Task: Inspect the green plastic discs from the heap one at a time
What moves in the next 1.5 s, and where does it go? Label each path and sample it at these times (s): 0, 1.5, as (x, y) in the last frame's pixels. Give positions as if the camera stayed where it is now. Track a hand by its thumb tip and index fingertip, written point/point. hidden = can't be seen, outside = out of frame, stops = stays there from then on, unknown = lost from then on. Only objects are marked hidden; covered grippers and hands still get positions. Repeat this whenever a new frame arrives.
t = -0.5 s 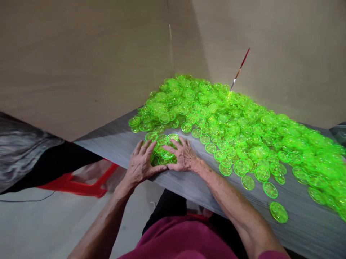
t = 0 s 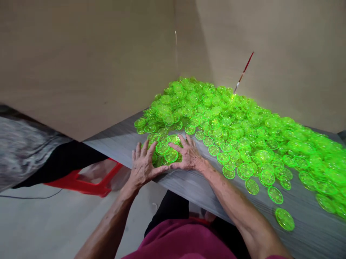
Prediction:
large handful of green plastic discs: (167, 152) (154, 152)
right hand: (170, 167)/(169, 144) (154, 150)/(152, 141)

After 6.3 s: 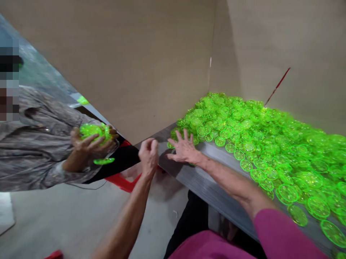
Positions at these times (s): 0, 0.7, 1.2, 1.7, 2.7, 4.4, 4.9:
small handful of green plastic discs: hidden (189, 152) (188, 151) (191, 152) (155, 133) (109, 141) hidden
left hand: (152, 138)/(152, 140) (186, 152)/(183, 141) (188, 148)/(189, 149) (187, 144)/(187, 141) (146, 125)/(150, 135) (89, 126)/(84, 130) (144, 145)/(137, 140)
right hand: (164, 158)/(166, 142) (191, 168)/(192, 147) (191, 155)/(189, 149) (189, 162)/(189, 141) (149, 141)/(148, 122) (137, 143)/(127, 134) (180, 151)/(178, 146)

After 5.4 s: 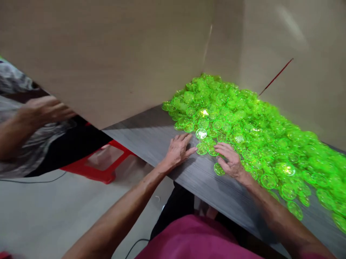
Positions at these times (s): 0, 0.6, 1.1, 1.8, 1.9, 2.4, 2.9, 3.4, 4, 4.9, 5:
stack of green plastic discs: hidden hidden (214, 153) (209, 155) (209, 156) (201, 164) (209, 166) (211, 167) (196, 157) (194, 152) (189, 150)
left hand: (195, 148)/(193, 136) (191, 142)/(191, 142) (207, 157)/(207, 161) (194, 156)/(197, 151) (195, 156)/(198, 151) (198, 168)/(198, 154) (205, 175)/(207, 160) (209, 173)/(211, 170) (205, 155)/(196, 151) (197, 141)/(193, 143) (190, 139)/(186, 141)
right hand: (216, 158)/(211, 152) (218, 162)/(219, 147) (222, 158)/(217, 148) (228, 156)/(223, 150) (227, 156)/(222, 150) (222, 155)/(216, 149) (213, 158)/(207, 158) (206, 152)/(202, 146) (216, 148)/(215, 142) (201, 148)/(195, 144) (196, 138)/(192, 133)

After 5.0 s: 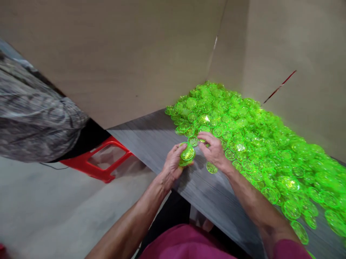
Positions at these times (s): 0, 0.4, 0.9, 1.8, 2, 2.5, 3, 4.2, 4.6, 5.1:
stack of green plastic discs: (187, 155) (167, 150) (174, 146) (171, 144) (166, 146) (67, 119) (19, 95) hidden hidden hidden
left hand: (188, 144)/(184, 145) (165, 141)/(164, 142) (170, 133)/(170, 138) (176, 140)/(174, 137) (170, 142)/(168, 138) (62, 114)/(69, 109) (15, 88)/(17, 81) unknown
right hand: (195, 143)/(191, 138) (180, 133)/(180, 130) (185, 139)/(179, 135) (168, 148)/(167, 130) (163, 147)/(160, 131) (182, 135)/(178, 127) (181, 142)/(179, 141) (215, 157)/(210, 153) (229, 165)/(224, 160) (256, 208)/(256, 199)

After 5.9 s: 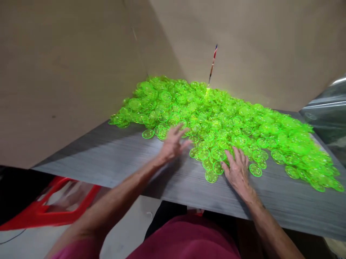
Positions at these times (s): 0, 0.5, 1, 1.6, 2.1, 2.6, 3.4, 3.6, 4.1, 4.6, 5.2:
green plastic disc: hidden hidden hidden hidden (199, 168) (199, 168) (206, 179) stops
left hand: (191, 140)/(187, 130) (147, 113)/(145, 108) (179, 124)/(170, 118) (214, 133)/(211, 125) (191, 144)/(193, 142) (191, 171)/(194, 158) (184, 163)/(184, 156) (184, 167)/(185, 160) (205, 183)/(202, 172) (205, 189)/(202, 176) (203, 188)/(200, 174)
right hand: (223, 161)/(223, 151) (204, 174)/(202, 158) (205, 168)/(204, 154) (212, 161)/(212, 153) (223, 158)/(222, 150) (215, 164)/(214, 155) (207, 182)/(208, 174) (232, 182)/(232, 176) (238, 182)/(241, 173) (236, 179)/(237, 171) (237, 177)/(237, 168)

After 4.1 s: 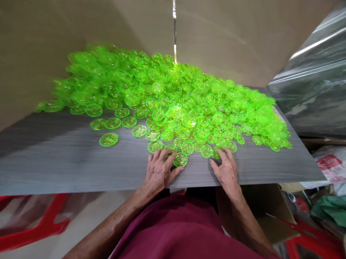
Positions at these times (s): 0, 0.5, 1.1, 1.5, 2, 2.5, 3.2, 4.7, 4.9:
green plastic disc: (181, 160) (181, 160) (181, 160) (182, 163) (176, 162) (170, 165) (167, 163) (180, 167) (180, 168)
green plastic disc: (207, 151) (207, 151) (207, 151) (207, 151) (207, 151) (196, 151) (180, 150) (173, 170) (172, 171)
left hand: (181, 164)/(177, 155) (181, 170)/(177, 159) (179, 170)/(175, 157) (180, 170)/(179, 158) (180, 171)/(174, 156) (173, 175)/(169, 158) (163, 161)/(164, 155) (182, 174)/(182, 159) (182, 174)/(181, 160)
right hand: (213, 158)/(215, 149) (210, 155)/(211, 148) (211, 153)/(211, 145) (222, 151)/(217, 149) (216, 156)/(213, 149) (196, 157)/(198, 147) (193, 154)/(188, 155) (182, 176)/(181, 158) (182, 177)/(180, 160)

